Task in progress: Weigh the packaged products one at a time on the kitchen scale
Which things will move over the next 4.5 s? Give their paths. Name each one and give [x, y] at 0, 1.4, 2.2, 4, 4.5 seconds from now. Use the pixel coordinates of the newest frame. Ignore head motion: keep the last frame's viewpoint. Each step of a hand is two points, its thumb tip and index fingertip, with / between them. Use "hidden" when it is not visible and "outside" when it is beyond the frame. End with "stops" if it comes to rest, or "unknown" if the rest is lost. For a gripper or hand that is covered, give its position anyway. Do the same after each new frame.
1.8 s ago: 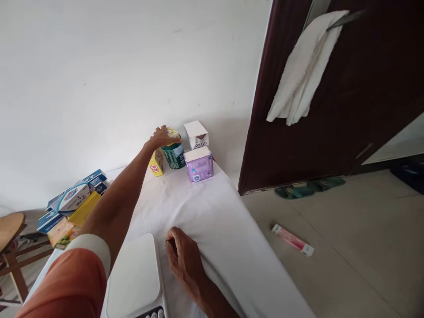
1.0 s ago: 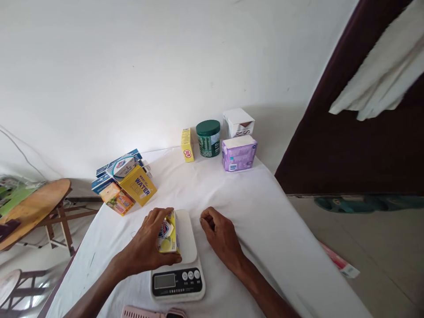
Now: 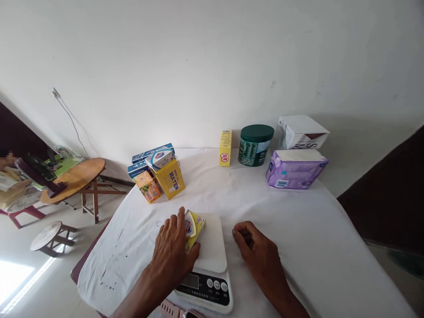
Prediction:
small yellow soap box: [193, 228] [144, 157] stops
purple tissue pack: [296, 170] [296, 170] [298, 167] [185, 221] [134, 217]
left hand: [194, 245]/[184, 208] [142, 153]/[134, 148] [301, 176]/[287, 141] [190, 238]/[169, 204] [137, 228]/[123, 215]
right hand: [235, 229]/[236, 236] [233, 227]/[234, 234] [244, 232]/[245, 239] [239, 229]/[238, 236] [234, 229]/[235, 235]

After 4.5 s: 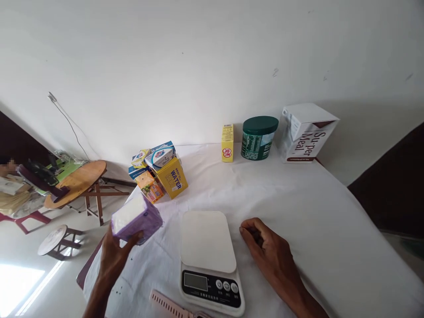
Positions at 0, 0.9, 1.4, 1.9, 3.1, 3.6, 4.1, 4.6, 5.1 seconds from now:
purple tissue pack: [136, 220] [129, 200] stops
long yellow snack box: [227, 143] [227, 143] [227, 143] [226, 144] [198, 225] [156, 221] [150, 215] stops
left hand: [140, 231]/[126, 218] [145, 210]/[104, 199] [240, 155]/[218, 142] [229, 147]/[220, 145] [197, 256]/[174, 213] [151, 240]/[140, 232] [148, 229]/[137, 227] [181, 207]/[144, 181] [271, 145]/[244, 123]
right hand: [242, 227]/[243, 234] [244, 227]/[244, 234] [251, 229]/[251, 237] [251, 229]/[252, 236] [248, 228]/[246, 234] [245, 228]/[245, 235] [244, 228]/[243, 234] [248, 229]/[249, 237] [253, 232]/[251, 236]

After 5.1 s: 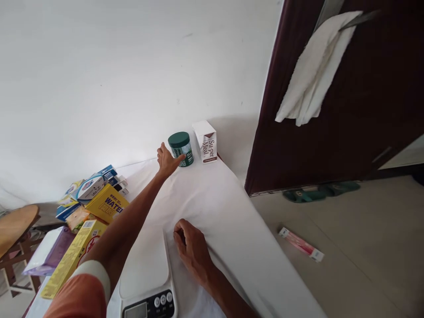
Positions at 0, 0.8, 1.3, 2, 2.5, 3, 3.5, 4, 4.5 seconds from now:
green lidded jar: [181, 149] [167, 153] [120, 236] [115, 248] [119, 247] outside outside outside outside
left hand: [185, 157]/[165, 143] [173, 152]/[151, 137] [127, 241]/[101, 207] [96, 279]/[72, 241] [133, 257]/[99, 236] outside [35, 309]/outside outside [188, 155]/[161, 135]
right hand: [179, 234]/[178, 239] [180, 233]/[179, 239] [175, 234]/[176, 240] [173, 234]/[174, 239] [170, 236]/[173, 240] [169, 238]/[173, 238] [168, 238]/[172, 241] [170, 237]/[172, 240] [178, 236]/[177, 241]

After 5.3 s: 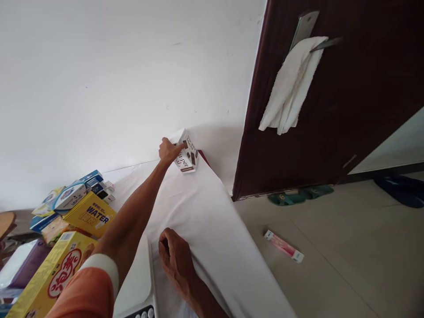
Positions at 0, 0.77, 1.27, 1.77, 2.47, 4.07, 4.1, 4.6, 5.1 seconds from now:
white Super Meal box: [185, 151] [104, 250] [102, 260] [119, 246] outside outside outside outside outside
left hand: [183, 146]/[170, 141] [76, 275]/[57, 245] [79, 313]/[9, 283] [94, 301]/[60, 276] outside outside outside outside outside
right hand: [164, 245]/[162, 249] [157, 244]/[158, 251] [155, 247]/[159, 252] [153, 251]/[163, 249] [150, 255]/[160, 251] outside outside outside outside

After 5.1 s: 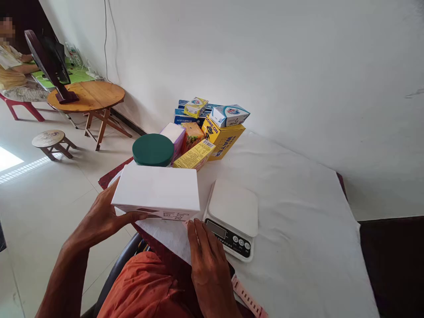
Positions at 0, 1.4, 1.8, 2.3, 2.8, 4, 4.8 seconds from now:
white Super Meal box: [158, 193] [277, 198] [272, 195] [272, 192] [293, 144] [278, 123] [278, 123]
white and blue soap box: [229, 115] [229, 115] [229, 115] [229, 115] [229, 115] [229, 113] [249, 185]
left hand: [145, 211]/[140, 181] [193, 217]/[196, 193] [207, 190]/[212, 176] [213, 180]/[222, 171] [214, 178]/[221, 171] [209, 184]/[222, 172] [207, 183]/[221, 174]
right hand: [203, 246]/[188, 224] [274, 219]/[295, 192] [272, 211]/[290, 193] [275, 208]/[284, 189] [287, 148]/[310, 150] [212, 113]/[244, 99] [237, 192]/[268, 169]

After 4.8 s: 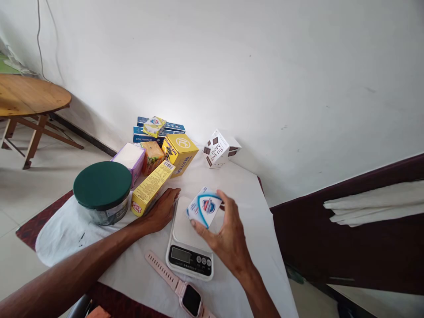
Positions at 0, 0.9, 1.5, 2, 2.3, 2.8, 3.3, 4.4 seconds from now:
white and blue soap box: [205, 207] [199, 221] [235, 131] [231, 129] stops
yellow WATER box: [180, 153] [180, 153] [180, 153] [180, 153] [180, 153] [183, 151] [212, 165] [216, 212]
right hand: [195, 217]/[217, 191] [200, 235]/[206, 196] [226, 133]/[241, 129] [221, 130]/[243, 123] [189, 143]/[196, 134] [174, 152]/[192, 142] [207, 169]/[225, 158] [202, 230]/[207, 213]

